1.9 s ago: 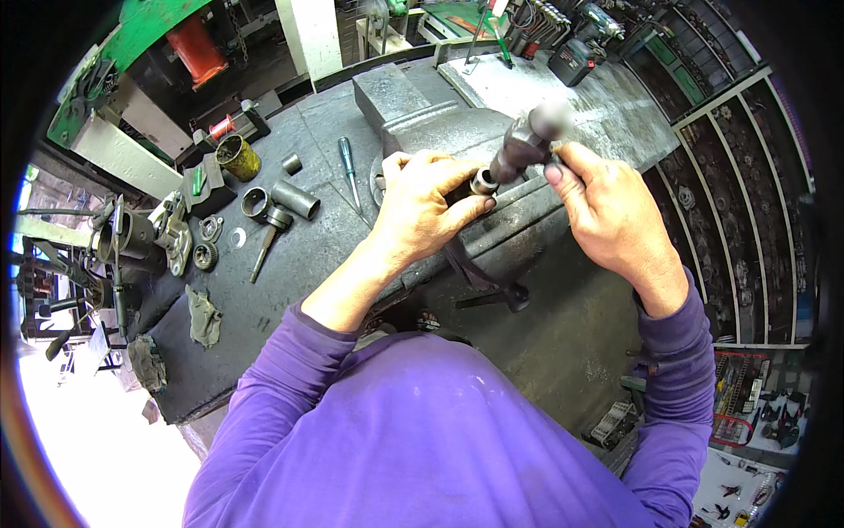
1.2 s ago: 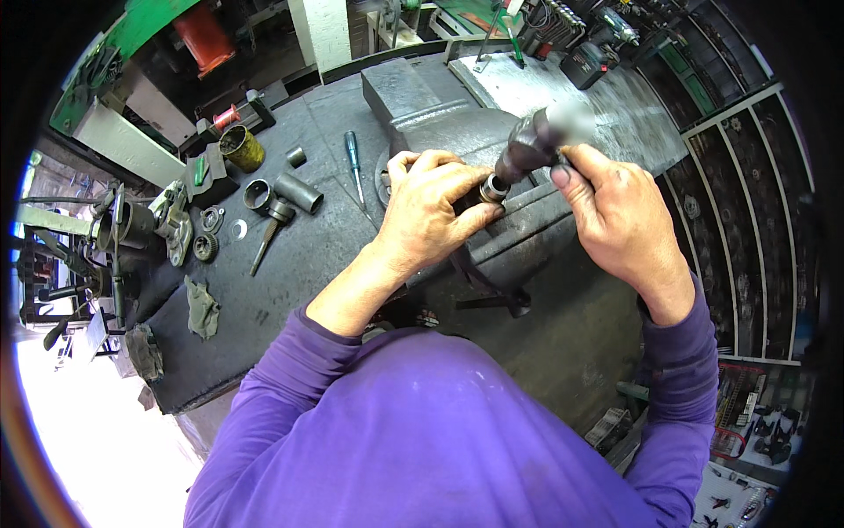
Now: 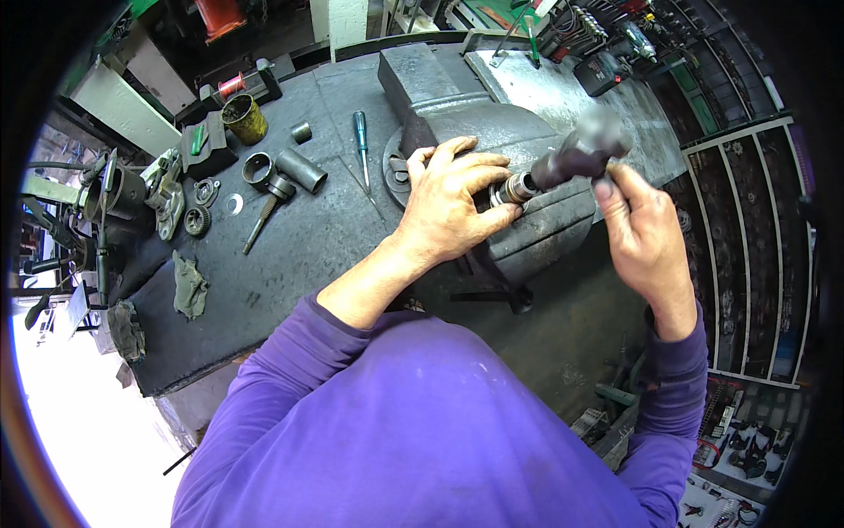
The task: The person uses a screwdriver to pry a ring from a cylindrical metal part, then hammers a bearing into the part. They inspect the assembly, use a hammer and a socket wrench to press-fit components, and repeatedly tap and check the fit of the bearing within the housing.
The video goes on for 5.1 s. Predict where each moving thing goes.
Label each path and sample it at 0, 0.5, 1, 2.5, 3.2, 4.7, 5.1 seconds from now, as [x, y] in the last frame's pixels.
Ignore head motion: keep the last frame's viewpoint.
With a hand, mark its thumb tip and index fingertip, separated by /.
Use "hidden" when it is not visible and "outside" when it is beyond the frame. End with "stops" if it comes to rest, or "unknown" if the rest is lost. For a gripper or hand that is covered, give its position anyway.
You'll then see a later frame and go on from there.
ball-peen hammer: [580, 156] [573, 147] [576, 145] [601, 187] [386, 278] [256, 248] [256, 248]
cylindrical metal part with flange: [512, 191] [511, 192] [512, 191] [479, 198] [332, 198] [270, 176] [277, 177]
left hand: [508, 216]/[504, 174] [507, 216]/[504, 176] [507, 216]/[503, 178] [490, 219]/[496, 168] [321, 199]/[335, 178] [254, 158]/[276, 159] [265, 198]/[285, 179]
right hand: [599, 176]/[603, 177] [587, 172]/[593, 166] [591, 166]/[592, 160] [582, 220]/[582, 211] [393, 298]/[396, 278] [233, 201]/[258, 144] [245, 202]/[281, 165]

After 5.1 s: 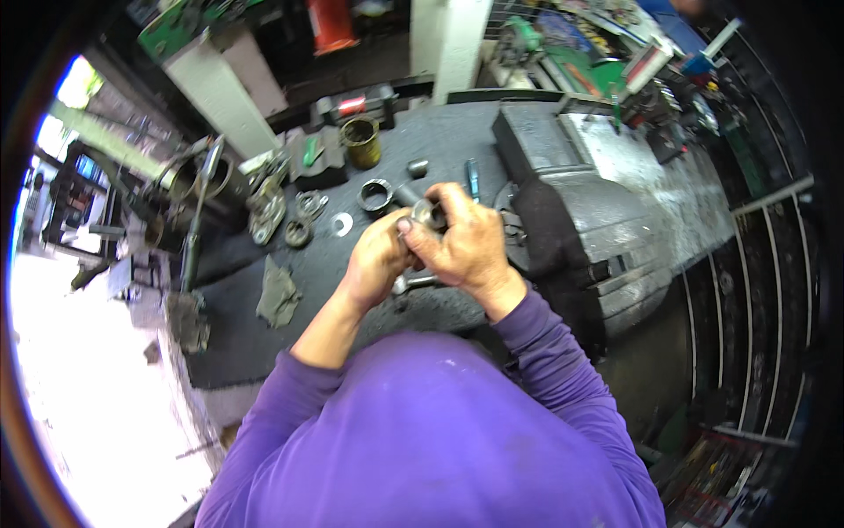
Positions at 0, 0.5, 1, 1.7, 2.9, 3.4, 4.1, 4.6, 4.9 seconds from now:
cylindrical metal part with flange: [426, 215] [427, 269] [487, 279] [473, 379] [524, 289] [500, 288] [568, 359] [642, 387] [633, 408]
left hand: [410, 231]/[426, 217] [434, 287]/[437, 278] [477, 274]/[467, 270] [480, 393]/[498, 380] [524, 309]/[527, 283] [504, 301]/[514, 280] [557, 367]/[555, 357] [625, 395]/[624, 383] [617, 422]/[616, 415]
right hand: [399, 232]/[430, 205] [412, 281]/[434, 264] [515, 272]/[518, 275] [472, 391]/[493, 354] [505, 316]/[533, 267] [492, 297]/[519, 275] [579, 361]/[585, 357] [659, 406]/[661, 382] [642, 421]/[650, 400]

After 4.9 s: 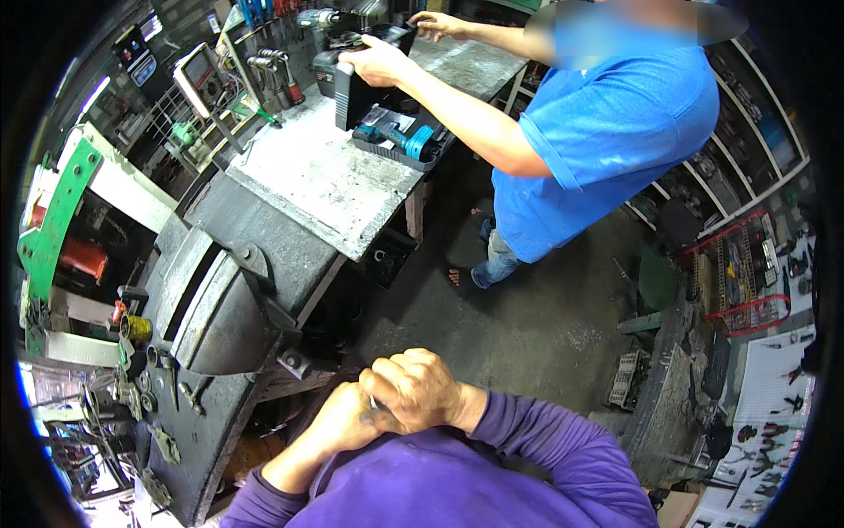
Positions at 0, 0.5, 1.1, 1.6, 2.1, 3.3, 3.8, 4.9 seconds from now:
cylindrical metal part with flange: [374, 400] [380, 369] [355, 374] [285, 338] [287, 344] [302, 396] [276, 356] [353, 405]
left hand: [386, 418]/[382, 410] [387, 377]/[375, 371] [371, 390]/[369, 382] [310, 353]/[297, 347] [297, 349]/[281, 342] [323, 401]/[316, 380] [297, 364]/[280, 352] [350, 415]/[355, 386]
right hand: [361, 421]/[369, 385] [361, 375]/[374, 354] [341, 391]/[346, 365] [287, 383]/[267, 305] [252, 369]/[286, 344] [305, 416]/[280, 375] [273, 383]/[266, 343] [350, 425]/[361, 379]

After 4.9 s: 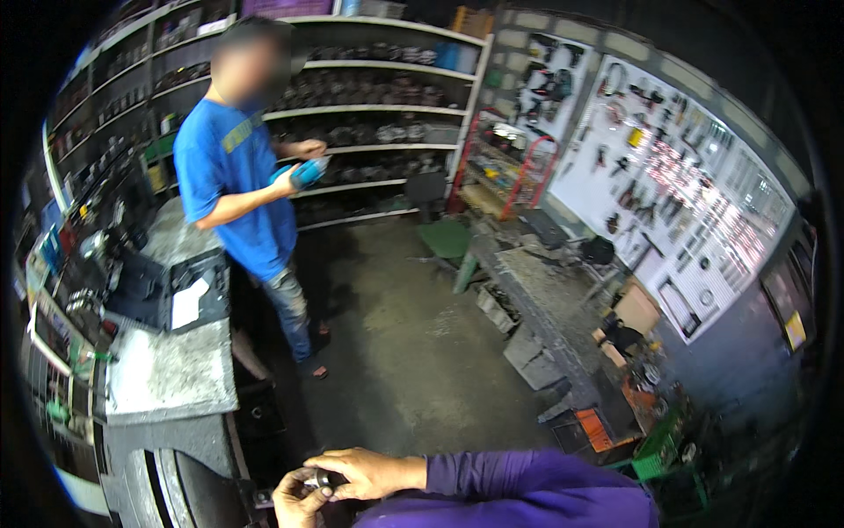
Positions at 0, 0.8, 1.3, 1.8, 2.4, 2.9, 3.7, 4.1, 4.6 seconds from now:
ball-peen hammer: outside outside outside outside outside outside [266, 504] [273, 486] [269, 483]
cylindrical metal part with flange: [322, 482] [485, 486] outside outside outside hidden outside outside outside
left hand: [328, 490]/[311, 472] [475, 499]/[481, 486] outside/[447, 520] outside outside unknown
right hand: [334, 494]/[306, 459] [478, 477]/[470, 487] outside/[452, 525] outside outside outside [272, 520]/[261, 510] [279, 497]/[266, 490] [274, 493]/[267, 487]

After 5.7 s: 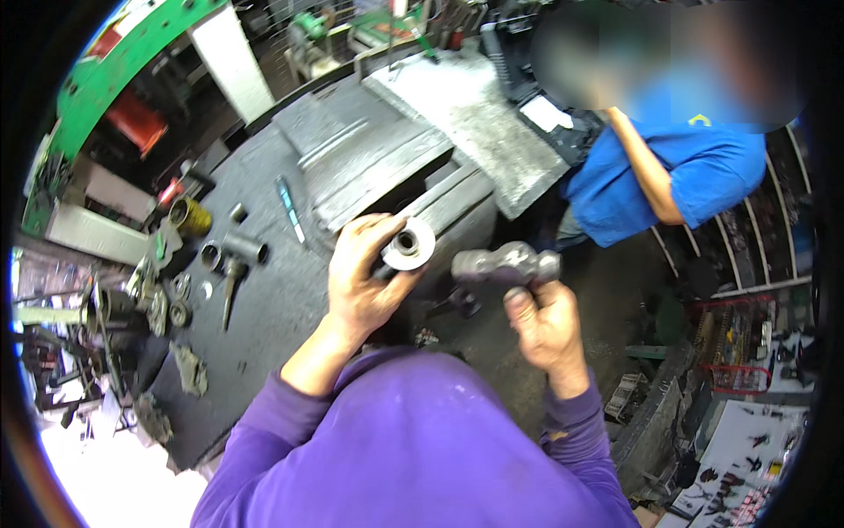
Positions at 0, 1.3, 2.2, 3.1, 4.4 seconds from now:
ball-peen hammer: [512, 268] [488, 239] [476, 247] [482, 237] [496, 228]
left hand: [414, 265]/[398, 220] [414, 255]/[406, 211] [414, 251]/[403, 208] [412, 263]/[413, 210] [416, 256]/[405, 205]
right hand: [501, 293]/[499, 279] [477, 267]/[492, 241] [467, 270]/[486, 244] [474, 259]/[489, 236] [471, 252]/[499, 245]

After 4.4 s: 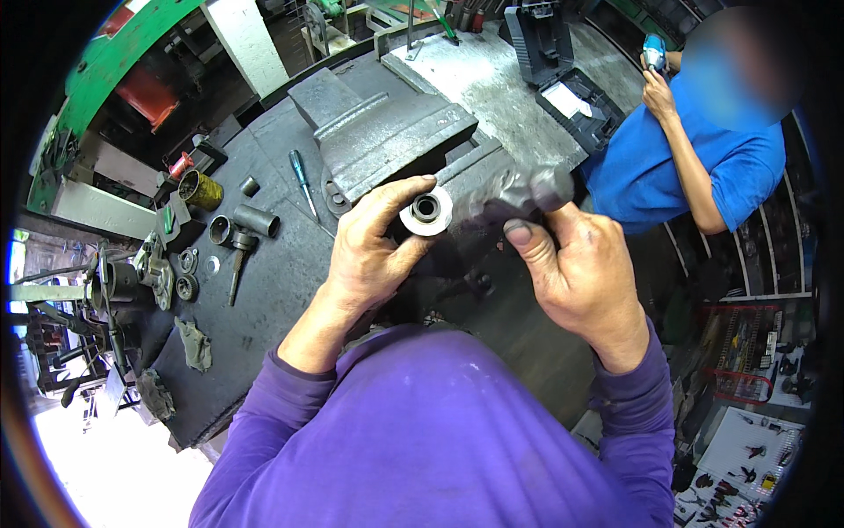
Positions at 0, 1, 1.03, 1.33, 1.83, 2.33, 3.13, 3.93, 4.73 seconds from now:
ball-peen hammer: [525, 201] [518, 202] [517, 192] [504, 197] [489, 127] [468, 128] [503, 205] [495, 171] [320, 242]
cylindrical metal part with flange: [425, 210] [426, 216] [426, 210] [426, 211] [428, 211] [430, 213] [429, 209] [416, 211] [242, 255]
left hand: [434, 231]/[425, 177] [432, 237]/[419, 182] [430, 236]/[421, 183] [428, 234]/[427, 183] [428, 239]/[389, 152] [429, 240]/[385, 147] [436, 236]/[384, 147] [416, 235]/[374, 152] [231, 255]/[245, 246]
right hand: [496, 226]/[523, 222] [494, 225]/[523, 220] [494, 223]/[522, 217] [495, 215]/[521, 207] [476, 158]/[494, 154] [451, 154]/[487, 157] [488, 231]/[509, 207] [483, 214]/[489, 187] [308, 246]/[302, 230]

